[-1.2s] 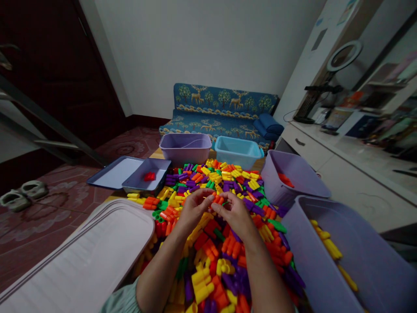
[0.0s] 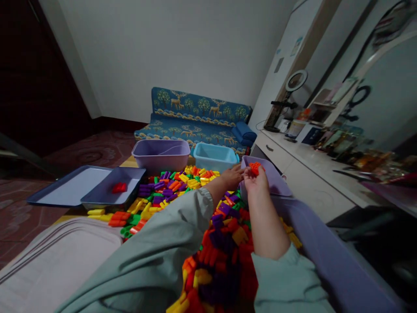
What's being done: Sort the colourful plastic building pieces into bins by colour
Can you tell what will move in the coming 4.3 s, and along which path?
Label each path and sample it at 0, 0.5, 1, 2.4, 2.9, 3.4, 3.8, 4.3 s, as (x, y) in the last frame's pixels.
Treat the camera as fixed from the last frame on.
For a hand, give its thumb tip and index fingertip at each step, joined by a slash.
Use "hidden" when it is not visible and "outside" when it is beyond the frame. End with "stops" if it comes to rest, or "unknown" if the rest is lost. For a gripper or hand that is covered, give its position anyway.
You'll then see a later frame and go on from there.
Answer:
left hand: (238, 185)/(249, 176) (235, 193)/(245, 180) (186, 200)/(191, 195) (177, 219)/(183, 212) (186, 219)/(193, 210) (185, 212)/(192, 208) (174, 237)/(181, 220) (181, 227)/(181, 219)
right hand: (258, 163)/(257, 167) (248, 171)/(246, 173) (215, 197)/(212, 193) (192, 214)/(193, 210) (197, 219)/(191, 215) (193, 215)/(188, 211) (196, 208)/(197, 202) (194, 221)/(193, 212)

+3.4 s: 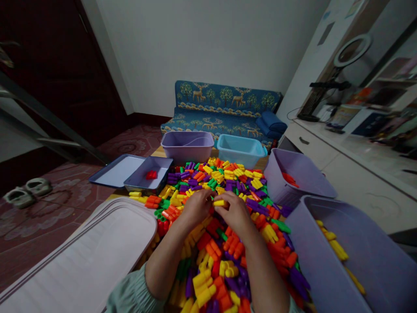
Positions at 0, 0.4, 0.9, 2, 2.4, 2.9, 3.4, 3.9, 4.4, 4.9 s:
bunch of yellow building pieces: (219, 203) (227, 199) (223, 208) (227, 202) (297, 193) (337, 210) hidden hidden hidden hidden
left hand: (210, 202)/(216, 199) (200, 224)/(206, 209) (206, 216)/(206, 208) (212, 199)/(216, 189) (280, 193)/(288, 183) (323, 215)/(334, 207) (211, 194)/(213, 185) (209, 209)/(211, 201) (206, 212)/(210, 195) (210, 209)/(220, 197)
right hand: (218, 206)/(214, 202) (221, 199)/(222, 193) (219, 211)/(218, 203) (222, 203)/(221, 197) (306, 193)/(296, 188) (371, 232)/(340, 208) (256, 185)/(251, 184) (215, 209)/(213, 195) (231, 224)/(226, 208) (213, 211)/(215, 201)

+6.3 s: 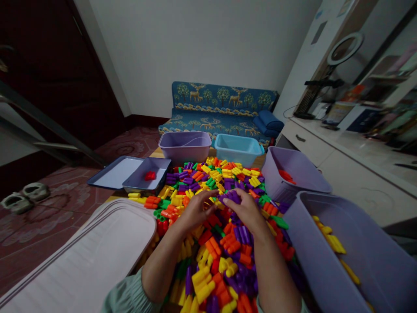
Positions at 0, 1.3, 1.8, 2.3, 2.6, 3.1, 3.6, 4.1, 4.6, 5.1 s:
bunch of purple building pieces: (231, 197) (228, 191) (224, 174) (195, 146) hidden hidden hidden hidden hidden hidden
yellow building piece: hidden hidden hidden hidden hidden (223, 173) (219, 188) (228, 194) hidden hidden
orange building piece: hidden hidden hidden hidden hidden hidden hidden hidden (213, 189) (231, 190)
left hand: (217, 207)/(220, 193) (206, 172)/(207, 168) (198, 158)/(201, 147) (199, 164)/(201, 151) (198, 162)/(202, 149) (208, 178)/(214, 172) (206, 190)/(211, 176) (199, 185)/(207, 178) (214, 188)/(209, 185) (204, 194)/(205, 186)
right hand: (224, 198)/(227, 197) (223, 190)/(226, 182) (224, 159)/(223, 163) (209, 121)/(202, 129) (219, 140)/(211, 142) (222, 178)/(220, 169) (218, 193)/(214, 180) (223, 193)/(220, 186) (216, 191)/(217, 180) (232, 192)/(229, 189)

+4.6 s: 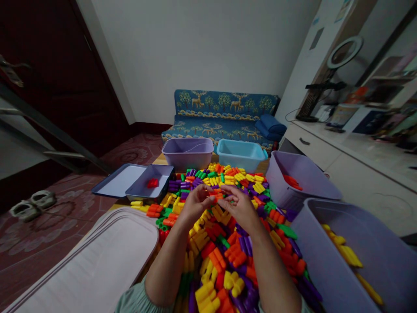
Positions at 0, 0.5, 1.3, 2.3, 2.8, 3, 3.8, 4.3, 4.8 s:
orange building piece: (216, 197) (234, 197) hidden hidden (220, 208) (225, 201) hidden hidden hidden
bunch of yellow building pieces: hidden hidden hidden hidden (208, 204) (209, 197) (212, 200) (216, 200) (219, 202)
left hand: (217, 196)/(212, 193) (207, 202)/(208, 194) (214, 208)/(214, 192) (202, 210)/(206, 204) (211, 211)/(213, 199) (215, 203)/(211, 193) (219, 208)/(215, 196) (212, 198)/(214, 182) (217, 197)/(221, 182)
right hand: (219, 199)/(220, 187) (235, 200)/(233, 197) (226, 205)/(227, 197) (223, 208)/(223, 199) (219, 214)/(214, 197) (222, 206)/(222, 190) (215, 203)/(214, 195) (217, 208)/(212, 191) (214, 207)/(211, 195)

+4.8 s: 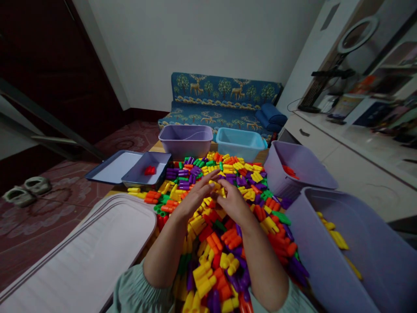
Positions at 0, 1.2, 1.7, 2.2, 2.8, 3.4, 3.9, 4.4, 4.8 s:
bunch of orange building pieces: hidden hidden hidden (210, 198) (197, 180) (197, 192) (199, 178) (204, 183) (210, 183)
left hand: (216, 184)/(220, 170) (213, 179)/(211, 176) (200, 195)/(200, 190) (208, 205)/(210, 196) (204, 183)/(204, 173) (201, 196)/(201, 186) (210, 179)/(208, 177) (201, 169)/(215, 173) (203, 171)/(222, 171)

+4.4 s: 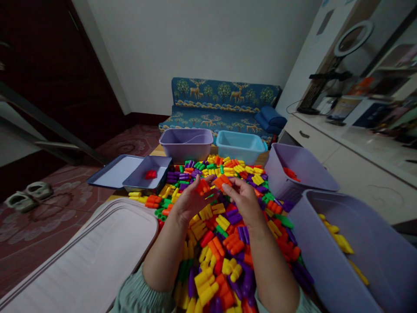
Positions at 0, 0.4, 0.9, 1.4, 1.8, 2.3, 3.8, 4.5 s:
bunch of orange building pieces: (205, 187) (210, 187) (204, 183) (236, 167) (265, 152) (280, 156) hidden hidden
purple building piece: hidden hidden hidden hidden hidden hidden (235, 186) (232, 195)
left hand: (201, 174)/(215, 177) (203, 175)/(223, 175) (220, 182)/(215, 180) (230, 154)/(241, 158) (250, 142)/(269, 143) (260, 140)/(282, 146) (210, 197)/(214, 182) (213, 197)/(216, 191)
right hand: (222, 185)/(221, 184) (217, 183)/(213, 189) (250, 176)/(258, 166) (263, 174)/(272, 170) (263, 176)/(273, 168) (263, 178)/(270, 167) (234, 192)/(233, 181) (233, 199)/(227, 188)

